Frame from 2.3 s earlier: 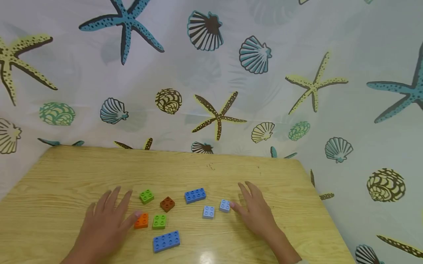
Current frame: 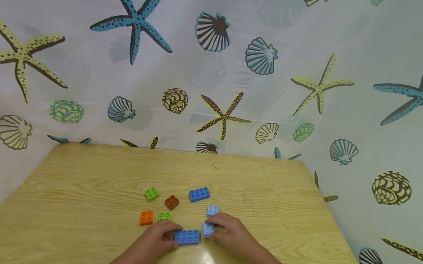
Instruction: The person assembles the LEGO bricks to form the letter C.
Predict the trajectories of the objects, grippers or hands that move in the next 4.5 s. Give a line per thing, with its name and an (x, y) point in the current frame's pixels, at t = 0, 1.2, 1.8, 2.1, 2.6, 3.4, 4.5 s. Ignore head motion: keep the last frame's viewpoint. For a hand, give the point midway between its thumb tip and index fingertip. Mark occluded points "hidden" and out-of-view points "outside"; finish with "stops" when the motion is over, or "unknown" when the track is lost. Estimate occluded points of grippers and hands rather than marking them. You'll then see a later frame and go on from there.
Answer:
small orange brick: (146, 218) (146, 218) (146, 218) (146, 218) (146, 218) (146, 216) (172, 227)
left hand: (175, 227) (180, 223) (179, 224) (174, 220) (150, 205) (147, 207) (172, 218)

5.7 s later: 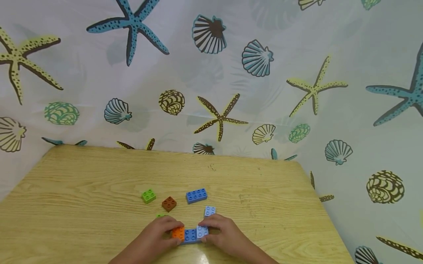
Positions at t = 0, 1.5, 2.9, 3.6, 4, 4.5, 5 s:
small green brick: (161, 216) (161, 220) (168, 219) (176, 225) stops
left hand: (177, 224) (159, 211) (166, 211) (173, 216) stops

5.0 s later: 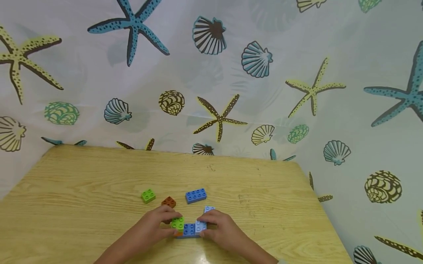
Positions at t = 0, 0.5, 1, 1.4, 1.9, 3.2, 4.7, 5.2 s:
small green brick: (148, 196) (148, 196) (148, 196) (148, 194) (149, 195) (156, 199) (177, 219) (177, 219)
left hand: (175, 216) (166, 204) (150, 189) (147, 185) (147, 187) (154, 190) (173, 209) (173, 210)

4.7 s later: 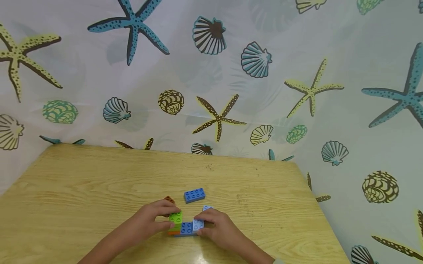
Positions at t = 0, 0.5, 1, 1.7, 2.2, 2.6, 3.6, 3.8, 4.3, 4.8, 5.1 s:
small brown brick: (169, 199) (169, 199) (169, 199) (167, 203) (167, 202) (167, 201) (176, 208) (176, 213) stops
left hand: (172, 209) (172, 209) (170, 203) (162, 192) (164, 194) (164, 192) (171, 199) (172, 203) stops

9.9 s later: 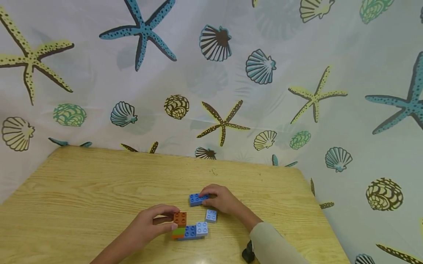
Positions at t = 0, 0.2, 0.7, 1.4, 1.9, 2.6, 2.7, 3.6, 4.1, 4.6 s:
long blue brick: (199, 199) (200, 199) (201, 201) (201, 203) (196, 210) (193, 214) stops
right hand: (191, 192) (192, 191) (192, 192) (193, 196) (189, 202) (186, 209) (186, 208) (186, 210) (186, 209) (188, 207)

